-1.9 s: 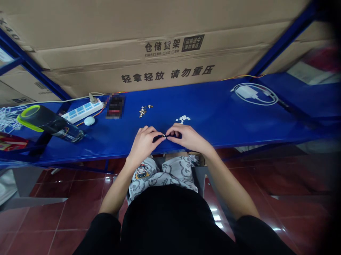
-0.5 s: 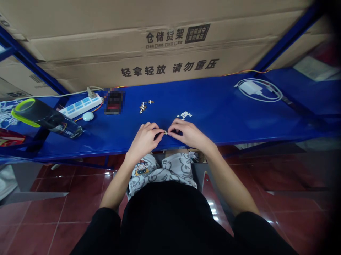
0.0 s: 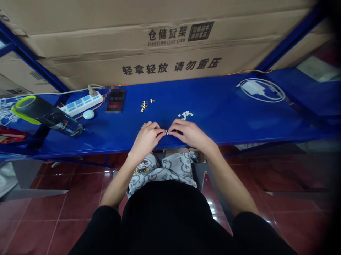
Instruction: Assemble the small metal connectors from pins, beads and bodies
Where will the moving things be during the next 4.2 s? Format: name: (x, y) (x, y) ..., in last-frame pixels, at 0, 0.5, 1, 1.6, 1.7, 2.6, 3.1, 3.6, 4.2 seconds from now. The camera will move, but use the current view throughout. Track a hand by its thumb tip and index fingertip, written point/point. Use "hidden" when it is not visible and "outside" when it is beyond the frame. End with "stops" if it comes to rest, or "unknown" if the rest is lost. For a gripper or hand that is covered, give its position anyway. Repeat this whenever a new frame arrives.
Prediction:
small brass pin: (166, 132) (165, 132) (165, 131) (165, 132) (166, 132) (168, 133) (156, 141) (135, 124) (137, 122)
small white bead: (167, 132) (167, 132) (166, 131) hidden hidden (179, 116) (179, 116) hidden hidden
left hand: (165, 133)/(166, 133) (164, 131)/(165, 133) (165, 132)/(165, 132) (165, 133)/(165, 134) (166, 133)/(165, 133) (166, 135)/(167, 133) (152, 141)/(154, 142) (133, 125)/(135, 125) (136, 122)/(138, 121)
right hand: (170, 132)/(168, 134) (170, 133)/(167, 134) (169, 132)/(165, 132) (168, 134)/(166, 136) (169, 134)/(166, 136) (181, 120)/(177, 122) (184, 119)/(177, 121) (176, 113)/(168, 114) (152, 103)/(149, 103)

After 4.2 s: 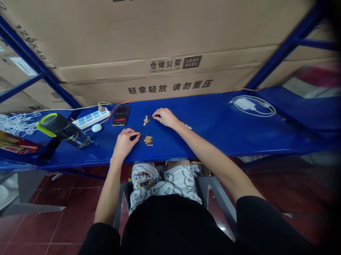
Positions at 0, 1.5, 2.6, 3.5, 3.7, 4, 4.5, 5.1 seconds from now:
small brass pin: (153, 117) (165, 143) (166, 144) (168, 147) (168, 147) (163, 151) (140, 141) (141, 135)
small white bead: (153, 117) (165, 144) (167, 144) (170, 147) (177, 145) (178, 140) (178, 132) hidden
left hand: (139, 135)/(141, 134) (164, 146)/(164, 145) (165, 145)/(165, 146) (168, 148)/(168, 151) (167, 148)/(166, 151) (161, 153)/(161, 152) (137, 142)/(139, 141) (139, 135)/(140, 135)
right hand: (154, 118)/(151, 118) (168, 146)/(163, 147) (170, 146)/(167, 149) (172, 148)/(172, 153) (177, 145)/(176, 150) (180, 140)/(177, 143) (181, 133)/(176, 134) (147, 125)/(143, 122)

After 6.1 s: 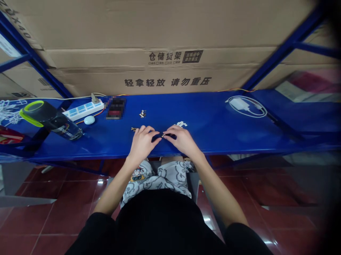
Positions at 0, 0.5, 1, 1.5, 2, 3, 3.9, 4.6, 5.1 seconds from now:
small brass pin: (163, 135) (161, 136) (162, 136) (161, 136) (161, 135) (162, 137) (134, 137) (135, 131) (135, 131)
small brass pin: hidden hidden hidden hidden hidden hidden hidden (141, 115) (153, 126)
small white bead: hidden hidden hidden hidden hidden hidden hidden (141, 114) (154, 126)
left hand: (159, 137)/(159, 134) (160, 137)/(160, 138) (161, 138)/(162, 137) (160, 138)/(160, 136) (161, 138)/(161, 137) (160, 140)/(161, 140) (131, 138)/(131, 137) (134, 132)/(134, 131) (133, 133)/(135, 132)
right hand: (164, 135)/(162, 134) (165, 136)/(159, 135) (166, 135)/(159, 135) (165, 139)/(162, 138) (164, 138)/(161, 136) (166, 139)/(163, 141) (168, 122)/(163, 119) (144, 117)/(141, 116) (155, 127)/(153, 128)

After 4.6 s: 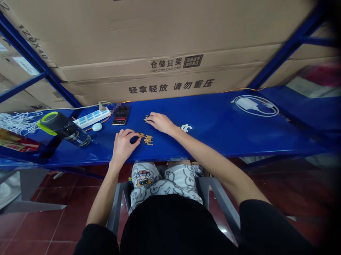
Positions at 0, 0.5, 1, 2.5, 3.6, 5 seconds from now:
small brass pin: (146, 120) (158, 130) (165, 141) (167, 143) (141, 144) (140, 136)
small white bead: (146, 119) (158, 130) (166, 141) (178, 135) (170, 132) hidden
left hand: (140, 137)/(140, 136) (139, 137)/(140, 137) (162, 142)/(162, 140) (165, 143)/(165, 144) (137, 145)/(137, 145) (139, 138)/(137, 137)
right hand: (148, 121)/(145, 121) (160, 131)/(158, 132) (169, 142)/(166, 141) (180, 136)/(176, 139) (172, 132)/(170, 134) (147, 120)/(146, 122)

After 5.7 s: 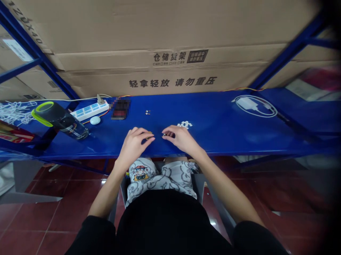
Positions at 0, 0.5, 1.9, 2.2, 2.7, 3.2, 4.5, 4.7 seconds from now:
left hand: (154, 138)/(154, 136) (163, 140)/(164, 139) (165, 140)/(164, 139) (166, 140)/(164, 139) (164, 139)/(164, 138) (164, 140)/(164, 138) stops
right hand: (163, 136)/(161, 135) (168, 139)/(165, 139) (170, 139)/(166, 139) (171, 137)/(167, 138) (169, 140)/(164, 139) (166, 141)/(164, 141) (168, 142)/(165, 140) (168, 143)/(165, 140)

